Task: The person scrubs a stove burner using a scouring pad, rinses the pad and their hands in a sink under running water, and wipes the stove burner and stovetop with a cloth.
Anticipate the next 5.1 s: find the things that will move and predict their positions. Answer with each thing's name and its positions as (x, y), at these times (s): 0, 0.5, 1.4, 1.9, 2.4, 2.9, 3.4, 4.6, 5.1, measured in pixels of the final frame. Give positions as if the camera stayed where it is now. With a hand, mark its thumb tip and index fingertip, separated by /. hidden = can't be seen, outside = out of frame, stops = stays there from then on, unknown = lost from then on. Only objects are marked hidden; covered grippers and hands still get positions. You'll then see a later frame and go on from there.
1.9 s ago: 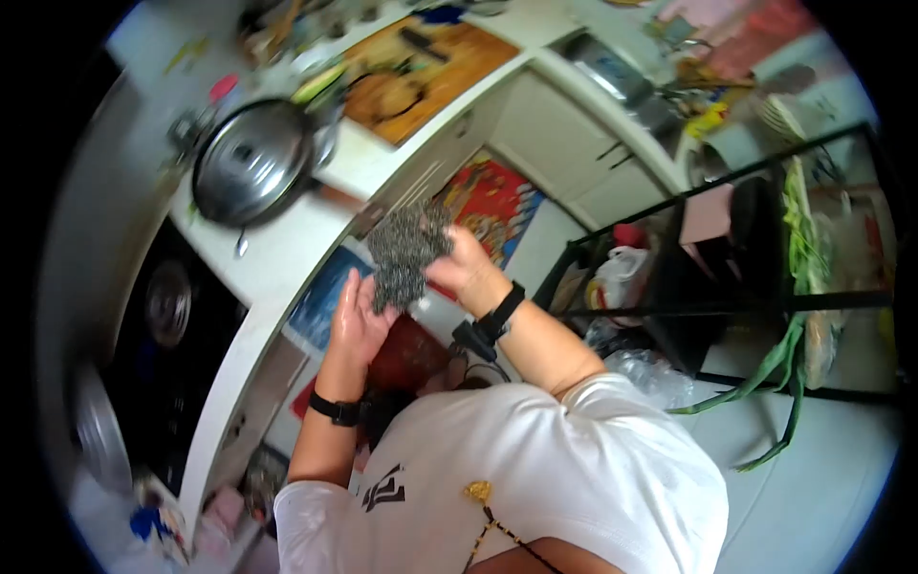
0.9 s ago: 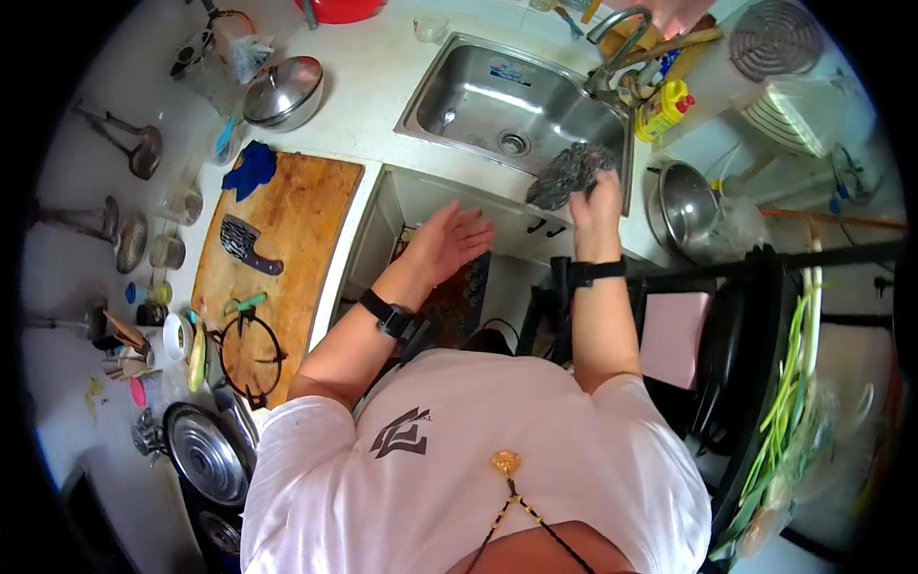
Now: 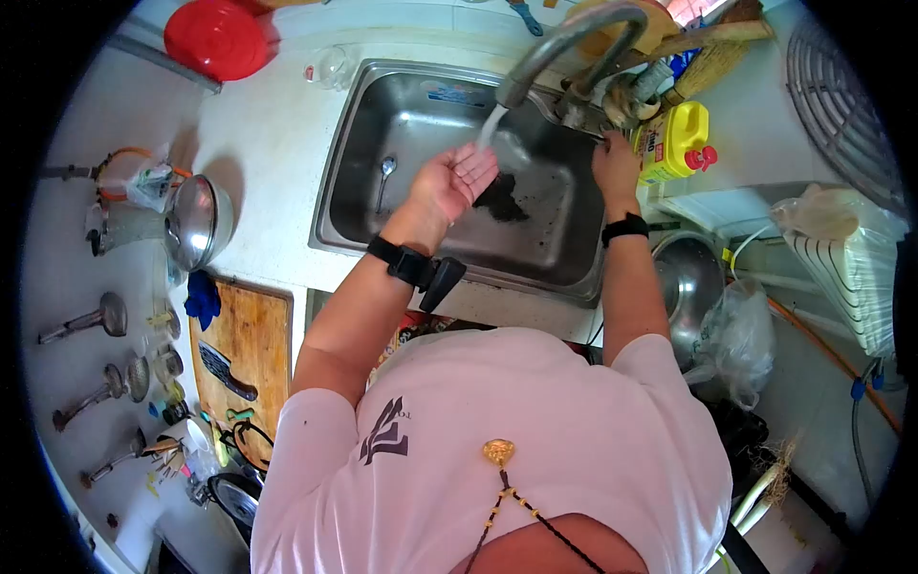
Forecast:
blue cloth: (202, 298) (202, 298) (202, 298) (202, 298) (199, 294) (195, 379) (297, 524) (247, 542) (241, 534)
left hand: (449, 150)/(473, 146) (466, 138)/(485, 144) (453, 186)/(453, 192) (352, 185)/(349, 184) (207, 307)/(205, 311) (172, 408)/(170, 389) (283, 539)/(291, 537) outside outside
right hand: (599, 144)/(606, 133) (472, 139)/(458, 148) (582, 133)/(586, 133) (524, 201)/(531, 187) (406, 224)/(408, 224) (205, 342)/(207, 327) (293, 512)/(281, 498) (244, 549)/(237, 537) (253, 538)/(249, 532)

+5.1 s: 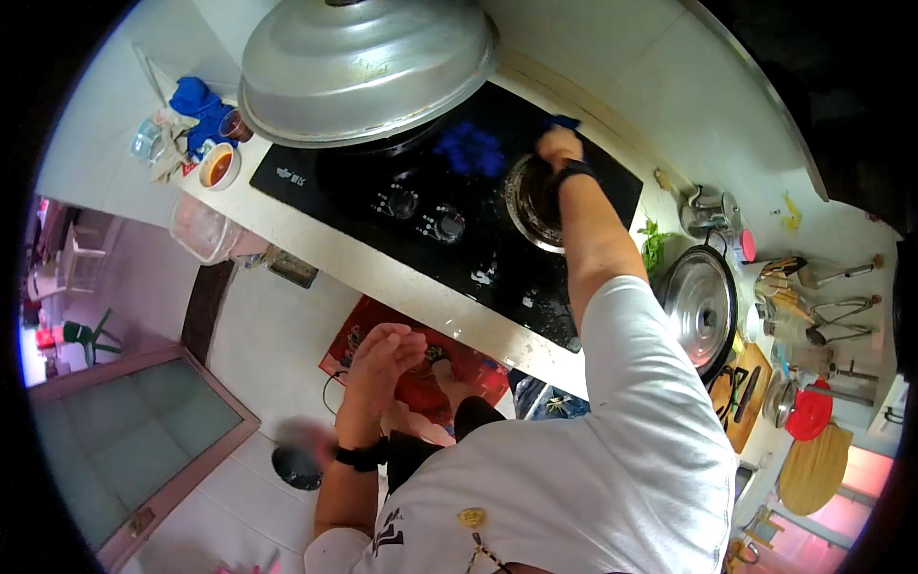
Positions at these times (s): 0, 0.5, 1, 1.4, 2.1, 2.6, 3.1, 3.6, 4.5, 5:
blue cloth: (561, 126) (464, 195) (476, 219) (462, 129) (450, 255) (529, 209) (548, 260) (566, 149) (581, 141) (542, 135)
left hand: (390, 335)/(403, 328) (382, 259)/(392, 260) (411, 252)/(407, 241) (414, 247)/(410, 239) (410, 246)/(404, 237) (413, 247)/(408, 240) (415, 247)/(408, 239) stops
right hand: (540, 143)/(545, 140) (493, 217)/(481, 196) (505, 253)/(482, 238) (474, 150)/(467, 129) (443, 282)/(435, 265) (519, 229)/(516, 208) (537, 285)/(542, 270) (564, 161)/(581, 143) (547, 159)/(551, 153) (525, 174)/(519, 168)

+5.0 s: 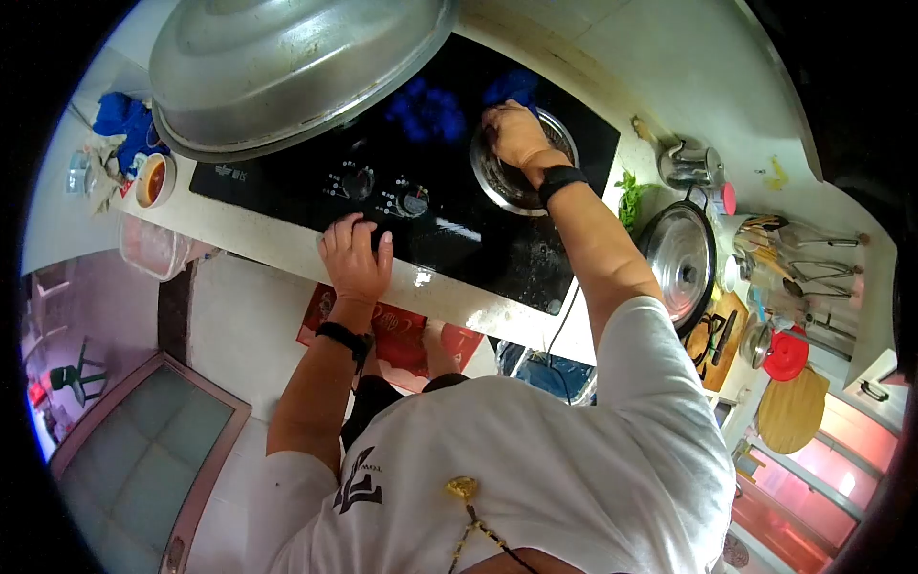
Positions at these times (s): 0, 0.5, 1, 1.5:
blue cloth: (512, 93) (472, 138) (575, 86) (571, 112)
right hand: (492, 132)/(485, 126) (493, 189)/(481, 182) (609, 66)/(603, 62) (547, 119)/(541, 109)

